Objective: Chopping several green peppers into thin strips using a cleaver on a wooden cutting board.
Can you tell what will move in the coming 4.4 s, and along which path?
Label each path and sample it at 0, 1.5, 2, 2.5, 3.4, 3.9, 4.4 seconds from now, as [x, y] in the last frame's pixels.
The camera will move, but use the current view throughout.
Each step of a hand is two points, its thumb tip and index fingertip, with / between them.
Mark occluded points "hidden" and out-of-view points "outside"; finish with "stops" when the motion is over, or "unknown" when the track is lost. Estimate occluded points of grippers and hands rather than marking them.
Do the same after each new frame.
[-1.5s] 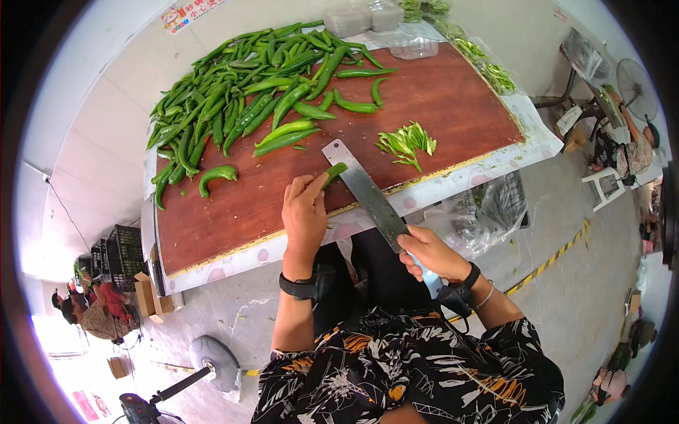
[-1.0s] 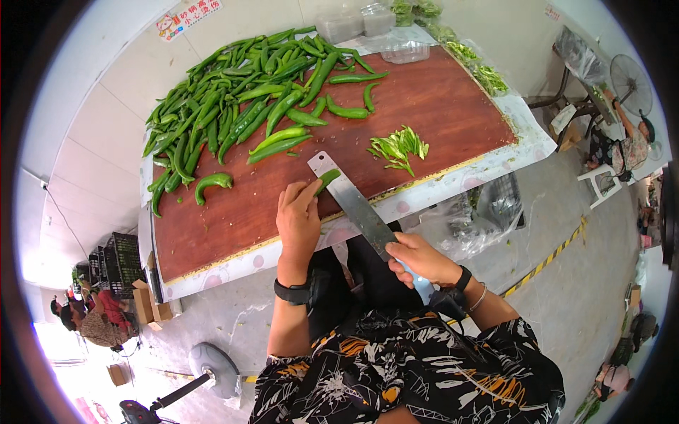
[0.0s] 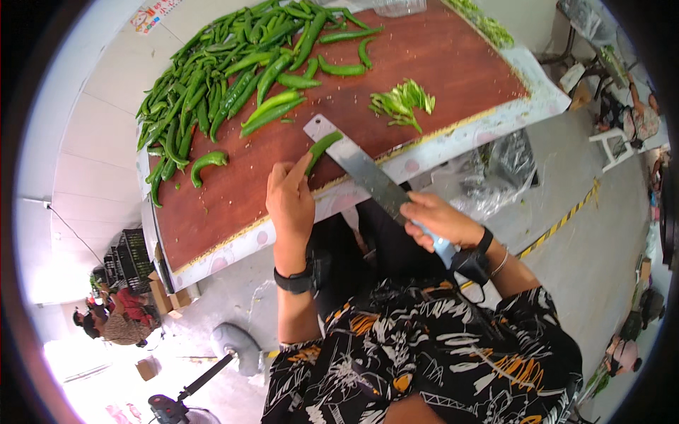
cleaver with light blue handle: [377, 184] [368, 194] [367, 197] [357, 203] [358, 204] [350, 211] [342, 213]
long green pepper: [317, 149] [318, 149] [319, 150] [315, 151] [310, 155] [309, 155] [301, 150]
left hand: [300, 180]/[308, 155] [297, 178]/[309, 155] [296, 178]/[308, 155] [294, 180]/[308, 155] [292, 186]/[292, 175] [289, 185]/[289, 174] [282, 183]/[280, 172]
right hand: [402, 210]/[407, 217] [393, 218]/[398, 228] [388, 218]/[393, 228] [381, 225]/[388, 234] [380, 227]/[386, 236] [376, 231]/[383, 241] [364, 230]/[370, 242]

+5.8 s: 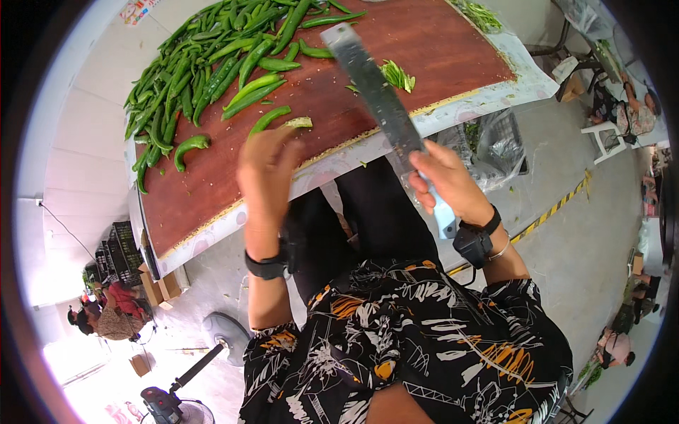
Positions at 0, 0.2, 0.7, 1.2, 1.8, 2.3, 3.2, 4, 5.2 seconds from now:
cleaver with light blue handle: [395, 119] [419, 113] [457, 112] [443, 123] [404, 143] [404, 140] [398, 140] [377, 120] [347, 127]
long green pepper: [262, 122] [262, 122] [262, 122] [262, 122] [262, 124] [262, 124] [262, 130] [298, 135] [304, 135]
pepper half with pale interior: [289, 125] [289, 125] [289, 125] [283, 131] [282, 132] [281, 134] [222, 134] [215, 145] [215, 145]
left hand: [296, 146]/[289, 131] [363, 167]/[361, 148] [364, 118]/[362, 107] [301, 133]/[298, 118] [278, 142]/[277, 129] [272, 136]/[266, 126] [237, 136]/[229, 123] [331, 134]/[335, 121] [337, 137]/[339, 129]
right hand: [411, 157]/[408, 165] [432, 151]/[426, 158] [462, 145]/[456, 150] [450, 158]/[450, 165] [420, 174]/[424, 183] [420, 170]/[424, 178] [416, 170]/[417, 176] [410, 149]/[418, 147] [401, 154]/[403, 144]

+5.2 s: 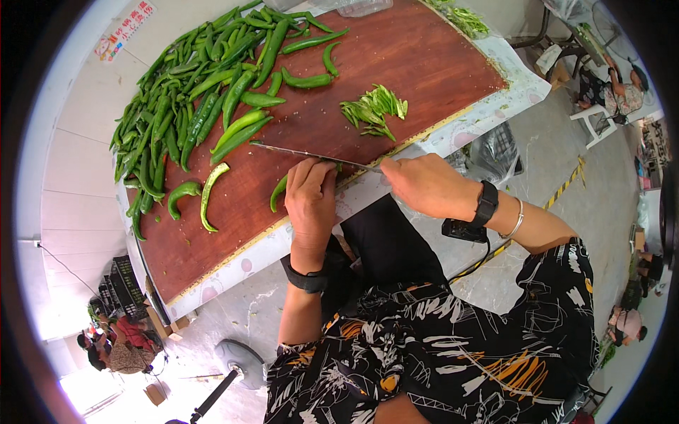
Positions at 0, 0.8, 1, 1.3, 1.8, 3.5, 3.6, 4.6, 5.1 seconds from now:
cleaver with light blue handle: [339, 161] [340, 147] [334, 157] [335, 159] [324, 149] [314, 155] [318, 152] [315, 158] [306, 160]
left hand: [331, 173]/[332, 165] [331, 171]/[330, 165] [331, 172]/[330, 166] [330, 172]/[329, 166] [329, 173]/[329, 166] [319, 174]/[317, 169] stops
right hand: [397, 183]/[399, 174] [382, 171]/[387, 165] [390, 175]/[393, 170] [391, 180]/[392, 174] [374, 171]/[380, 163] [365, 174]/[370, 167] [365, 170]/[370, 163] [366, 172]/[370, 165] [359, 175]/[362, 169]

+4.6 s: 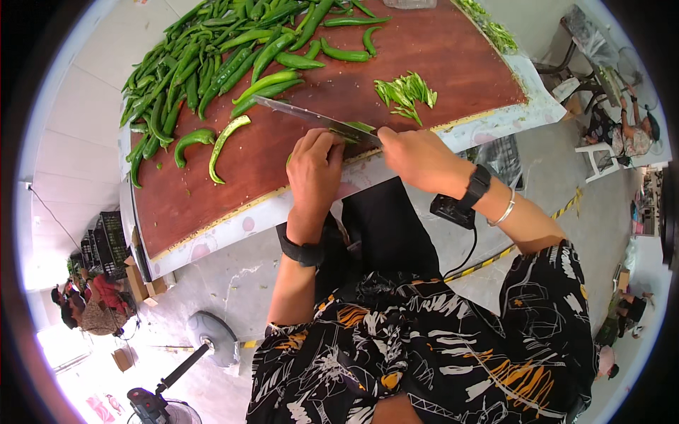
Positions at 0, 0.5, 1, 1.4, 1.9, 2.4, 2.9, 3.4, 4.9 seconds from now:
cleaver with light blue handle: [339, 128] [329, 129] [393, 116] [408, 93] [360, 122] [353, 125] [354, 128] [348, 119] [335, 127]
long green pepper: [318, 144] [318, 144] [315, 148] [327, 141] [339, 131] [346, 132] [346, 133] [345, 131] [338, 138]
small bunch of pepper strips: [361, 126] [361, 126] [397, 101] [396, 93] stops
left hand: [340, 147]/[338, 143] [338, 146]/[337, 142] [337, 146]/[337, 143] [349, 140]/[352, 134] [337, 138]/[338, 128] [341, 137]/[339, 133] stops
right hand: [387, 150]/[392, 145] [379, 153]/[383, 147] [431, 142]/[437, 140] [441, 128]/[449, 129] [406, 150]/[413, 144] [403, 148]/[409, 144] [407, 154]/[408, 147] [404, 144]/[407, 139] [391, 144]/[393, 139]

